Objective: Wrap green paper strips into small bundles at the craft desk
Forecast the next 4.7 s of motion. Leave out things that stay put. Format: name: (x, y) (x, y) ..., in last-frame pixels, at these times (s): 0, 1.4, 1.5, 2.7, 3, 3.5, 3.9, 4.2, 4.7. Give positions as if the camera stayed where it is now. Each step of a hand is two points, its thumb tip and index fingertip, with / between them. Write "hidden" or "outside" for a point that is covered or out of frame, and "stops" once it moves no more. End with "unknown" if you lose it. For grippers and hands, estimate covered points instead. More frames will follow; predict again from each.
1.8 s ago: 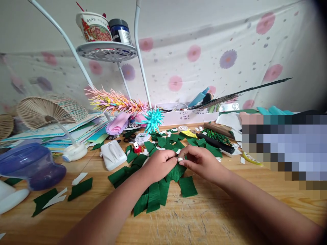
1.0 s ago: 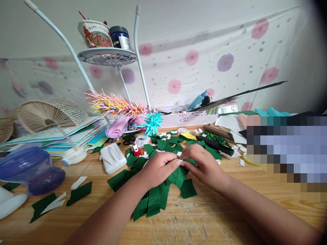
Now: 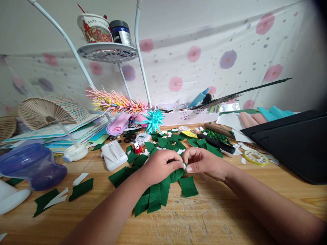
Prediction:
green crepe paper roll with white core: (183, 165) (183, 164) (181, 164) (179, 155) (178, 157) (184, 160) (186, 165) (183, 159) (182, 156)
left hand: (182, 164)/(183, 166) (183, 164)/(182, 167) (182, 158)/(182, 162) (178, 155)/(178, 149) (177, 156)/(180, 153) (181, 160)/(182, 161) (186, 168)/(188, 163) (182, 160)/(186, 159) (181, 157)/(180, 157)
right hand: (188, 171)/(187, 166) (191, 172)/(188, 169) (214, 169)/(207, 154) (182, 156)/(185, 158) (181, 160)/(183, 160) (188, 163)/(186, 162) (189, 167)/(192, 166) (187, 162)/(187, 160) (186, 159)/(186, 159)

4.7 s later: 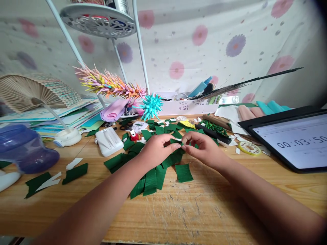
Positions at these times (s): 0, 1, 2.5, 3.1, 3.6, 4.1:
green crepe paper roll with white core: (179, 144) (181, 148) (180, 146) (181, 153) (178, 150) (180, 149)
left hand: (179, 145)/(177, 145) (181, 152)/(180, 150) (180, 148)/(180, 146) (183, 154)/(185, 157) (180, 153)/(179, 154) (184, 153)/(182, 149)
right hand: (184, 147)/(183, 146) (187, 143)/(183, 146) (184, 145)/(182, 146) (185, 149)/(186, 148) (183, 152)/(184, 155) (184, 150)/(187, 151)

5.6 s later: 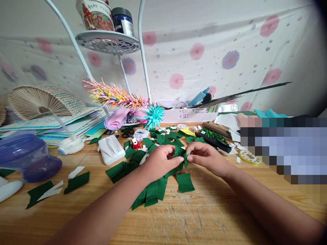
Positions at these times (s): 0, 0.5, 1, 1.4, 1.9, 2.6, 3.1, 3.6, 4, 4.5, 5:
left hand: (182, 158)/(181, 160) (180, 156)/(173, 160) (184, 155)/(184, 162) (186, 160)/(184, 166) (181, 159)/(182, 154) (180, 158)/(183, 157) (178, 161)/(185, 161) (179, 158)/(184, 156) (180, 156)/(185, 151) (176, 157)/(182, 154) (180, 155)/(181, 156)
right hand: (188, 158)/(190, 158) (184, 158)/(188, 158) (183, 158)/(194, 154) (182, 171)/(181, 150) (187, 157)/(185, 157) (187, 164)/(185, 155) (184, 153)/(194, 162) (183, 152)/(189, 164) (186, 157)/(184, 158) (184, 153)/(190, 162) (183, 150)/(189, 162)

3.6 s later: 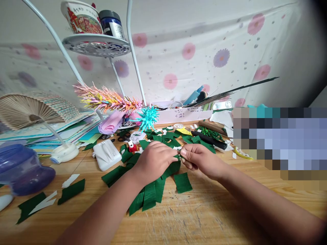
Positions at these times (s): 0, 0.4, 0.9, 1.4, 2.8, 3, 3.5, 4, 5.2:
left hand: (175, 158)/(180, 156) (176, 156)/(181, 151) (172, 158)/(178, 154) (176, 156)/(177, 156) (173, 158)/(174, 159) (172, 156)/(172, 159) (176, 154)/(174, 165) (174, 160)/(178, 161) (173, 157)/(174, 157)
right hand: (179, 153)/(185, 164) (181, 157)/(180, 158) (179, 153)/(186, 161) (179, 150)/(185, 162) (177, 150)/(182, 162) (181, 159)/(178, 154) (182, 160)/(182, 165) (184, 157)/(187, 160) (181, 156)/(185, 163)

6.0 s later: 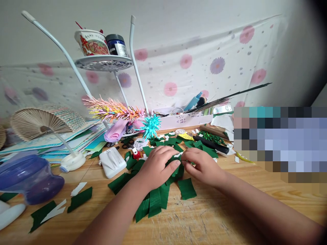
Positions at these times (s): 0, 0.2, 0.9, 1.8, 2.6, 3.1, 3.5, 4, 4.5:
left hand: (179, 163)/(181, 155) (178, 162)/(180, 166) (180, 172)/(177, 170) (178, 169)/(178, 172) (175, 164)/(175, 164) (181, 168)/(184, 170) (180, 162)/(178, 172) (178, 161)/(174, 173) (179, 162)/(178, 168)
right hand: (186, 163)/(184, 166) (185, 163)/(183, 169) (183, 167)/(188, 172) (182, 166)/(182, 168) (182, 160)/(182, 164) (186, 163)/(189, 168) (185, 163)/(189, 162) (188, 161)/(184, 159) (187, 163)/(190, 169)

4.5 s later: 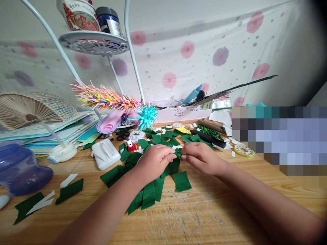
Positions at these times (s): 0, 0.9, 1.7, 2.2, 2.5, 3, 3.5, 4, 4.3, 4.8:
right hand: (183, 156)/(186, 162) (178, 157)/(178, 154) (178, 153)/(187, 164) (179, 157)/(181, 156) (178, 151)/(189, 163) (176, 158)/(178, 158) (177, 157)/(180, 158) (181, 155)/(179, 153) (181, 156)/(178, 153) (180, 152)/(181, 156)

